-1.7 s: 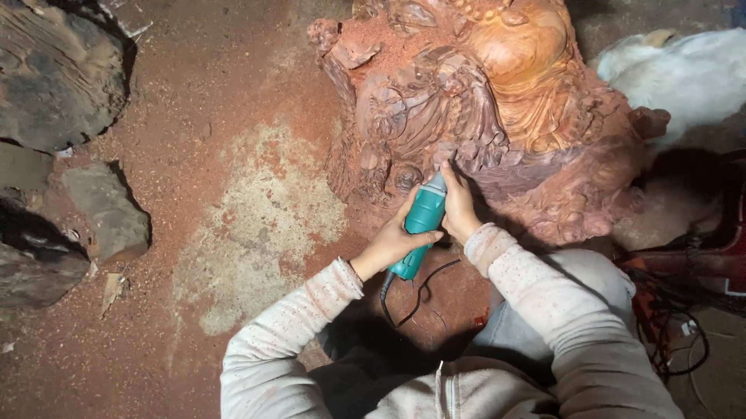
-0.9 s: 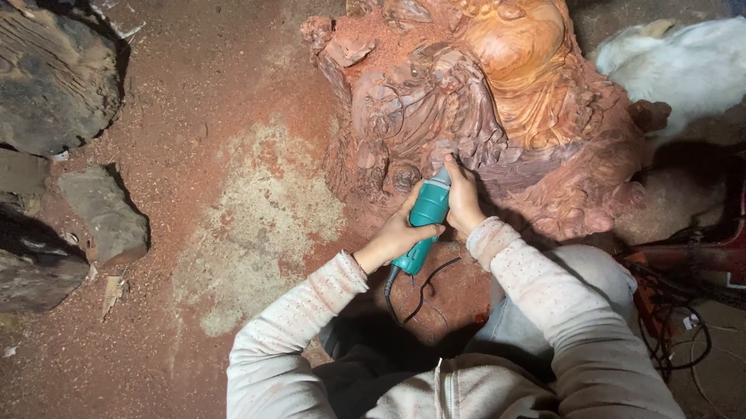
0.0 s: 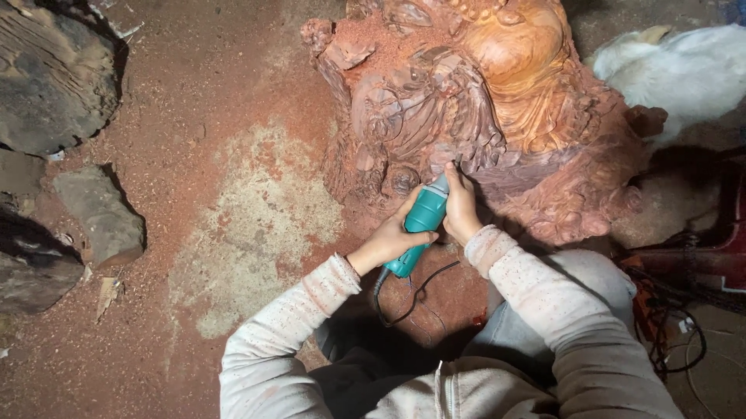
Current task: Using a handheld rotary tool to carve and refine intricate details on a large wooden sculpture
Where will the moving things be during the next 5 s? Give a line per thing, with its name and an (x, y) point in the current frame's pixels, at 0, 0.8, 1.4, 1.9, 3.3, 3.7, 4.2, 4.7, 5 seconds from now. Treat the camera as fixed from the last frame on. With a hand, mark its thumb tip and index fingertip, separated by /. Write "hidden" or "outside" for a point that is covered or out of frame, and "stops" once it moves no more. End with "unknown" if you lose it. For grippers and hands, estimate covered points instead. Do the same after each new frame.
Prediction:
teal rotary tool: (422, 220) (426, 224) (432, 231) (434, 232) (431, 229) (429, 236) (433, 227) (425, 230) (427, 226)
left hand: (441, 236)/(422, 185) (448, 238)/(426, 190) (457, 246)/(430, 197) (459, 243)/(432, 196) (453, 242)/(432, 195) (447, 250)/(420, 206) (456, 237)/(427, 192) (449, 239)/(412, 201) (449, 233)/(415, 193)
right hand: (451, 164)/(440, 176) (449, 167)/(439, 176) (449, 173)/(440, 187) (450, 174)/(442, 188) (447, 173)/(442, 191) (431, 182)/(430, 196) (445, 164)/(438, 179) (425, 170)/(421, 185) (431, 165)/(426, 181)

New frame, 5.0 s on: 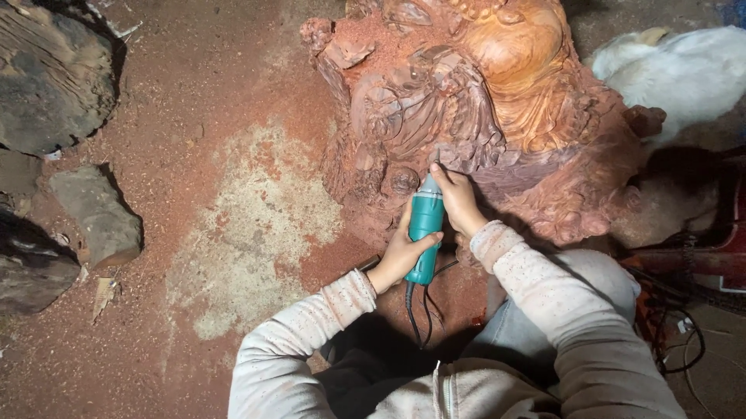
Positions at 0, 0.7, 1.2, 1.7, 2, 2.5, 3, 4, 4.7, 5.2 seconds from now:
teal rotary tool: (425, 226) (427, 236) (413, 247) (387, 264) (405, 247) (442, 225) (435, 226) (442, 223) stops
left hand: (448, 232)/(414, 193) (447, 247)/(423, 201) (432, 266)/(405, 209) (407, 278)/(374, 228) (426, 254)/(396, 216) (468, 232)/(428, 200) (458, 235)/(420, 197) (464, 238)/(434, 194) (464, 237)/(432, 196) (469, 232)/(438, 185)
right hand: (429, 166)/(425, 181) (438, 173)/(431, 192) (421, 177)/(415, 197) (390, 196)/(382, 200) (400, 187)/(397, 197) (430, 172)/(432, 182) (428, 180)/(431, 193) (448, 178)/(445, 182) (445, 177)/(445, 178) (453, 161)/(451, 178)

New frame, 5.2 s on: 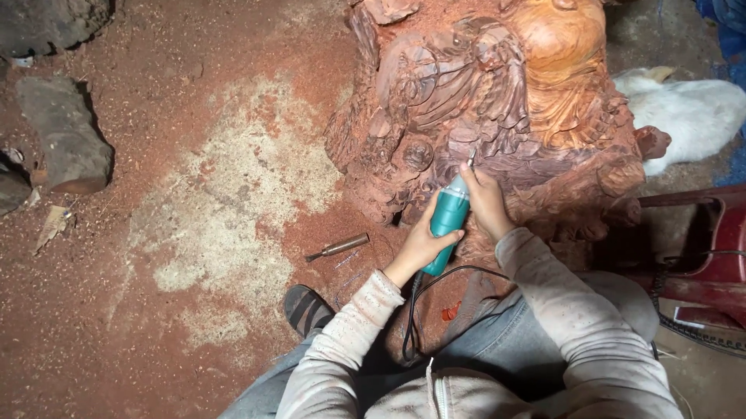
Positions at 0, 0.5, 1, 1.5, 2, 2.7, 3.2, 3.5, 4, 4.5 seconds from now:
teal rotary tool: (448, 221) (449, 216) (452, 222) (458, 227) (465, 230) (470, 235) (453, 229) (443, 220) (442, 225) (444, 228)
left hand: (473, 233)/(446, 185) (471, 227)/(449, 179) (477, 234)/(451, 188) (481, 239)/(453, 194) (493, 241)/(460, 197) (498, 246)/(463, 203) (478, 240)/(447, 195) (468, 231)/(440, 185) (466, 238)/(443, 192) (468, 242)/(443, 194)
right hand: (463, 165)/(458, 182) (469, 159)/(463, 182) (470, 164)/(464, 187) (471, 168)/(467, 190) (474, 172)/(469, 191) (476, 176)/(471, 193) (464, 180)/(459, 191) (460, 169)/(454, 187) (462, 173)/(455, 187) (460, 182)/(455, 195)

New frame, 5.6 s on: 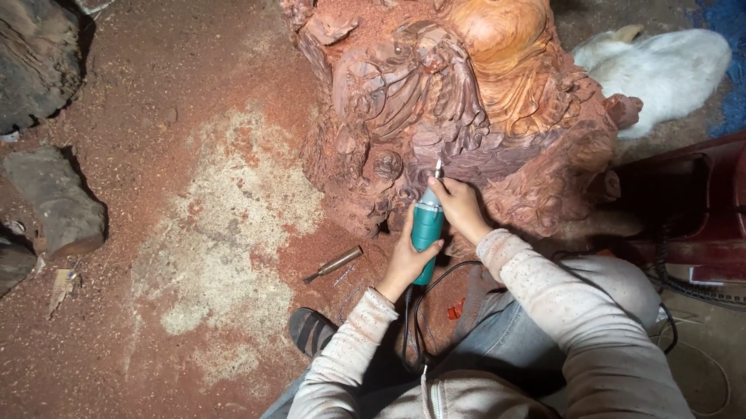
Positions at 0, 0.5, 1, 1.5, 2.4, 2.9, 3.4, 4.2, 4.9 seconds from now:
teal rotary tool: (425, 230) (432, 232) (445, 234) (451, 235) (459, 228) (478, 235) (484, 236) (474, 242) (430, 236)
left hand: (448, 242)/(416, 201) (451, 245)/(425, 201) (464, 249)/(441, 202) (469, 252)/(446, 204) (480, 243)/(456, 196) (503, 247)/(465, 206) (512, 243)/(466, 204) (498, 253)/(464, 207) (448, 252)/(420, 212)
right hand: (430, 181)/(430, 192) (442, 186)/(440, 195) (461, 188)/(458, 199) (465, 189)/(463, 200) (476, 177)/(469, 187) (482, 182)/(480, 195) (481, 179)/(481, 194) (481, 190)/(478, 203) (435, 196)/(434, 199)

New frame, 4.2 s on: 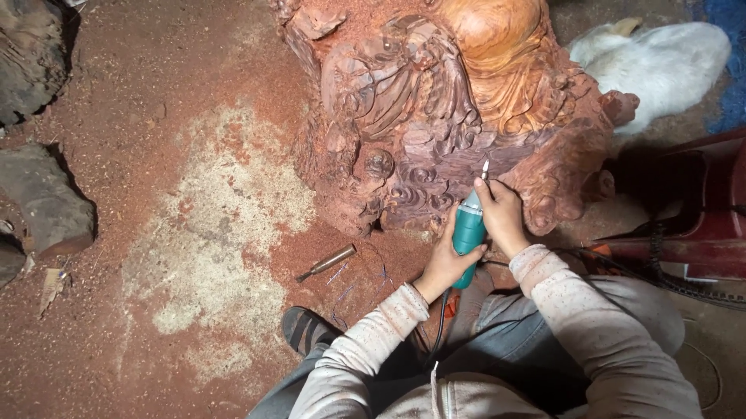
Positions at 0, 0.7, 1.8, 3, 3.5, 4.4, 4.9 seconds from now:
teal rotary tool: (467, 235) (423, 228) (434, 230) (456, 253) (462, 246) (450, 252) (427, 243)
left hand: (492, 246)/(457, 199) (442, 244)/(413, 203) (450, 246)/(426, 202) (473, 255)/(437, 226) (479, 239)/(441, 218) (468, 253)/(433, 228) (448, 242)/(414, 210)
right hand: (475, 181)/(473, 194) (428, 188)/(427, 190) (444, 186)/(440, 190) (446, 202)/(452, 201) (444, 196)/(454, 201) (439, 201)/(446, 214) (427, 183)/(421, 196)

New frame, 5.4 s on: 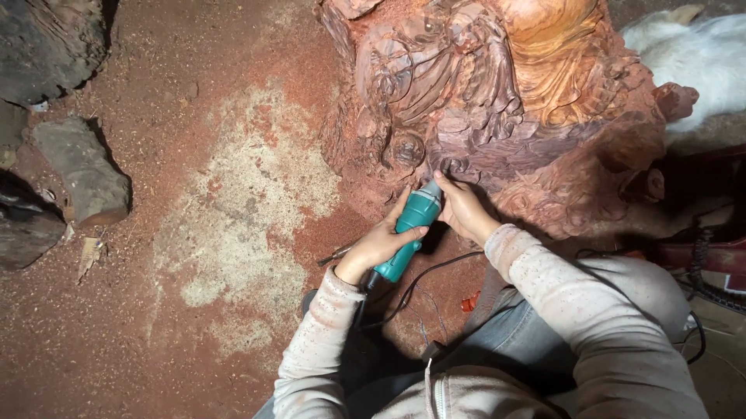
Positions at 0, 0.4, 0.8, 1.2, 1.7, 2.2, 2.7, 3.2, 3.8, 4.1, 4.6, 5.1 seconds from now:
teal rotary tool: (411, 226) (414, 226) (414, 228) (415, 234) (416, 274) (429, 303) (468, 283) (467, 255) (474, 253) (473, 257) (469, 282) (472, 283)
left hand: (435, 231)/(416, 189) (438, 229)/(419, 188) (436, 231)/(418, 192) (435, 233)/(414, 196) (440, 276)/(411, 234) (455, 317)/(416, 274) (493, 285)/(449, 262) (487, 247)/(452, 235) (489, 244)/(463, 235) (489, 249)/(463, 240) (491, 289)/(453, 259) (500, 291)/(477, 270)
right hand: (435, 170)/(425, 180) (438, 169)/(429, 177) (436, 170)/(427, 182) (436, 175)/(428, 187) (423, 214)/(419, 220) (424, 246)/(426, 256) (441, 227)/(448, 247) (433, 206)/(443, 218) (440, 203)/(448, 213) (443, 206)/(449, 218) (446, 233)/(455, 246) (458, 234)/(461, 244)

